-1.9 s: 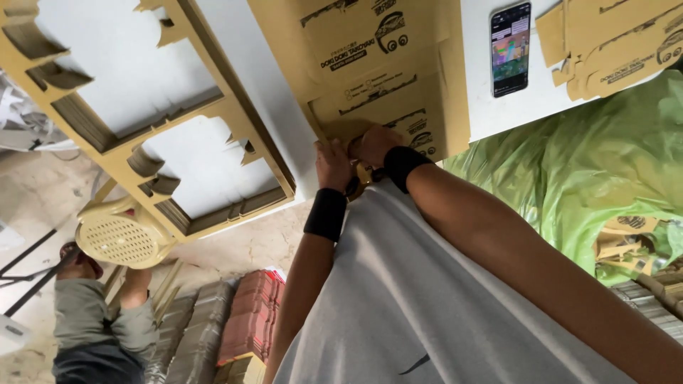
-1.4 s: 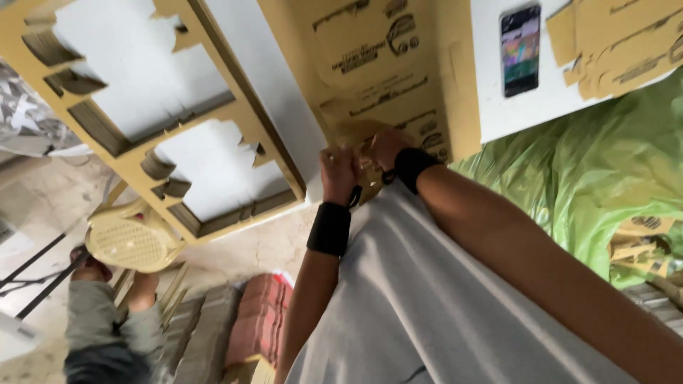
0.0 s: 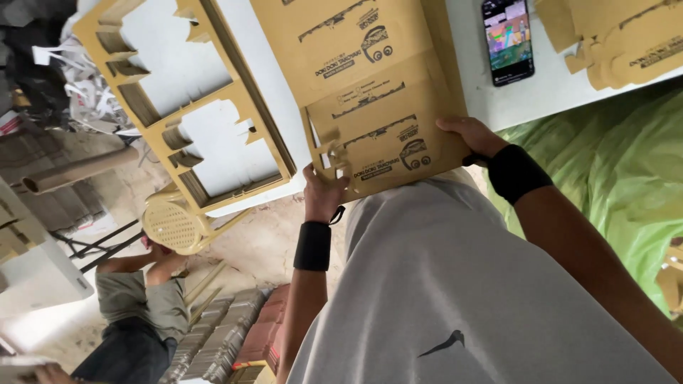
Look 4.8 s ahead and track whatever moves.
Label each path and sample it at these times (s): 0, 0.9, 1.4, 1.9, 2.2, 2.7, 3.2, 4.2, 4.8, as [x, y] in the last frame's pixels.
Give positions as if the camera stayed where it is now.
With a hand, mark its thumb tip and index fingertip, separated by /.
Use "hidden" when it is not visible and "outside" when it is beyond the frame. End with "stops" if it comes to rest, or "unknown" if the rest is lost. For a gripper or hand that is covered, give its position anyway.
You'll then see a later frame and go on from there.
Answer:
stack of printed die-cut cardboard sheets: [357, 80] [358, 62] [360, 62] [359, 66] [362, 70] [359, 78] [365, 81] [357, 75] [355, 82]
left hand: [347, 179]/[317, 165] [433, 100]/[374, 60] [435, 117]/[383, 78] [430, 148]/[400, 90] [424, 146]/[398, 89] [422, 151]/[399, 90] [431, 148]/[400, 88] [429, 138]/[386, 77] [427, 140]/[382, 85]
right hand: [422, 123]/[427, 130] [440, 119]/[448, 122] [435, 124]/[446, 118] [440, 141]/[444, 154] [431, 141]/[438, 150] [422, 127]/[430, 143] [428, 142]/[427, 154] [424, 126]/[428, 130] [409, 124]/[431, 140]

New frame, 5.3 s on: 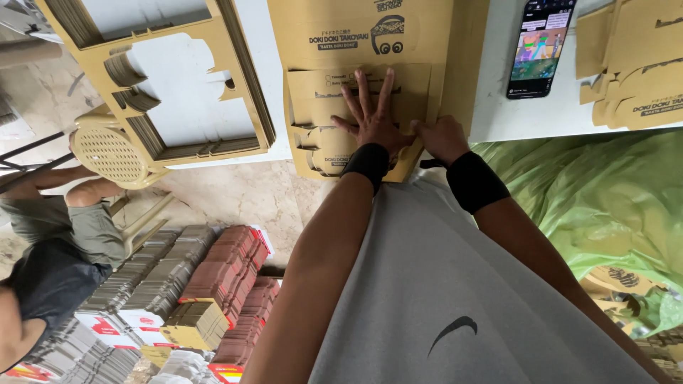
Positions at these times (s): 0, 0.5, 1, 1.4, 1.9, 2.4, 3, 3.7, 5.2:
left hand: [416, 129]/[389, 71] [418, 135]/[389, 69] [412, 128]/[389, 69] [407, 135]/[388, 70] [405, 137]/[388, 71] [401, 132]/[390, 67] [410, 139]/[389, 72] [377, 145]/[389, 73] [419, 87]/[360, 46]
right hand: [412, 124]/[419, 138] [410, 117]/[419, 139] [405, 119]/[418, 135] [421, 119]/[418, 132] [422, 139]/[430, 127] [435, 107]/[424, 119] [431, 100]/[422, 105] [432, 47]/[454, 74] [412, 71]/[426, 86]

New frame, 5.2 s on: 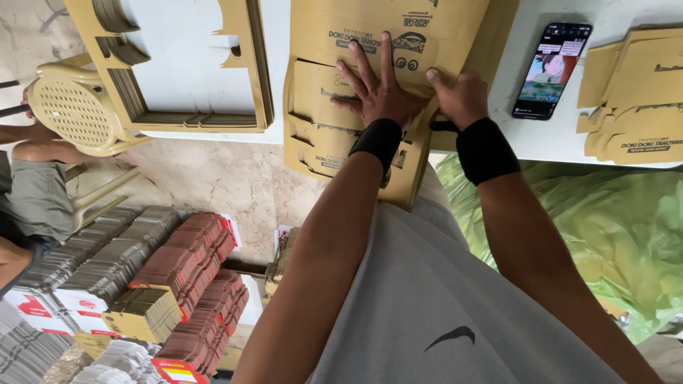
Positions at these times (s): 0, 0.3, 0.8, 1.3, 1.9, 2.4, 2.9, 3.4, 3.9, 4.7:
stack of printed die-cut cardboard sheets: [379, 59] [379, 55] [380, 55] [382, 48] [381, 47] [402, 53] [410, 33] [408, 48] [405, 50] [386, 67]
left hand: [433, 89]/[382, 35] [434, 102]/[381, 34] [422, 90]/[324, 62] [401, 84]/[326, 58] [381, 85]/[323, 55] [406, 92]/[339, 55] [409, 91]/[350, 46] [423, 102]/[345, 57] [406, 108]/[344, 55] [310, 147]/[282, 123]
right hand: [428, 72]/[438, 90] [431, 68]/[437, 87] [445, 51]/[434, 72] [423, 77]/[427, 84] [415, 80]/[421, 80] [445, 95]/[451, 87] [438, 76]/[446, 66] [455, 75]/[453, 91] [442, 78]/[445, 84] [460, 163]/[468, 166]

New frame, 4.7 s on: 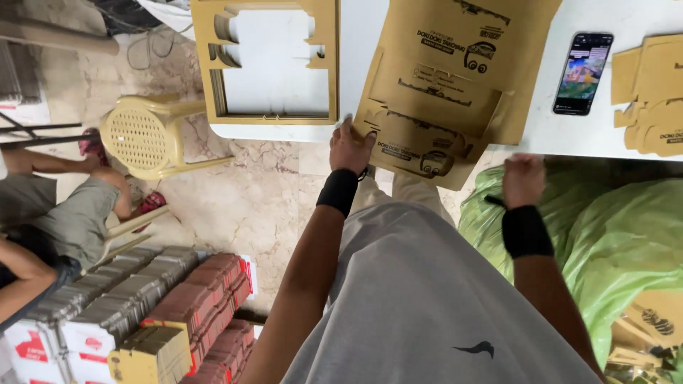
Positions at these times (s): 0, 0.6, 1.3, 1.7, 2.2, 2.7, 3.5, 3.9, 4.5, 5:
stack of printed die-cut cardboard sheets: [450, 62] [448, 72] [456, 75] [454, 77] [454, 69] [466, 71] [458, 73] [463, 80] [473, 73] [474, 73]
bunch of printed cardboard box blanks: hidden hidden hidden hidden [433, 128] [432, 125] [520, 205] [662, 250] outside outside
left hand: [376, 136]/[349, 119] [377, 148]/[357, 140] [376, 155]/[355, 125] [415, 182]/[414, 176] [416, 180]/[413, 174] [422, 161]/[430, 157] [474, 99]/[458, 105] [456, 170]/[445, 169] [444, 189]/[439, 193] [444, 188]/[446, 179]
right hand: [511, 158]/[518, 161] [456, 192]/[460, 186] [459, 207]/[463, 194] [483, 188]/[480, 197] [478, 194]/[449, 186] [442, 162]/[442, 159] [527, 240]/[541, 236] [666, 296]/[670, 327] outside outside

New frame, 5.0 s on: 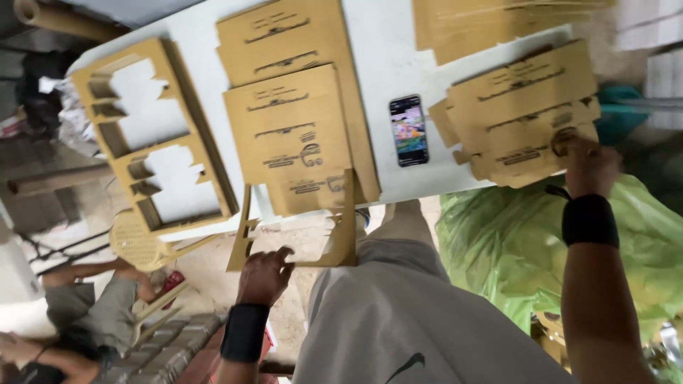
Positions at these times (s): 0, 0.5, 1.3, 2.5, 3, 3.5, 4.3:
stack of printed die-cut cardboard sheets: [293, 165] [257, 176] [153, 302] [348, 208] [273, 193] [284, 201] [298, 190]
left hand: [290, 263]/[292, 254] [255, 238]/[258, 231] [92, 258]/[126, 225] outside [193, 249]/[124, 200] [320, 205]/[322, 188] [309, 201]/[310, 185]
right hand: [574, 145]/[578, 158] [475, 197]/[475, 191] [334, 254]/[353, 208] [333, 226]/[349, 205] [345, 233]/[340, 239] [294, 231]/[292, 238] [391, 243]/[411, 223]

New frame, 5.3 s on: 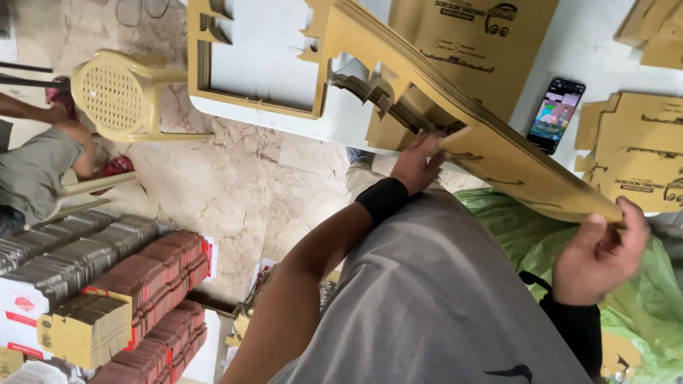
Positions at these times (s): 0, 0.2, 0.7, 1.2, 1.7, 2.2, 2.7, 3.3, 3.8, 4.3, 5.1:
stack of printed die-cut cardboard sheets: [459, 123] [461, 128] [484, 116] [538, 55] [526, 43] [478, 46] [460, 64] [449, 86] [448, 97] [454, 71] [456, 60]
left hand: [446, 152]/[445, 137] [451, 148]/[451, 137] [456, 140]/[452, 138] [494, 65]/[506, 25] [500, 35]/outside [463, 58]/[487, 20] [367, 136]/[361, 131] [429, 200]/[446, 184] [431, 223]/[441, 231] [379, 150]/[361, 115] [361, 149]/[357, 116]
right hand: [602, 212]/[622, 200] [604, 227]/[615, 225] [573, 208]/[598, 209] [583, 189]/[587, 177] [563, 169]/[557, 157] [501, 143]/[496, 135] [481, 138]/[485, 142] [474, 145]/[487, 151] [489, 141]/[489, 153] [478, 144]/[477, 157] [462, 183]/[484, 151]

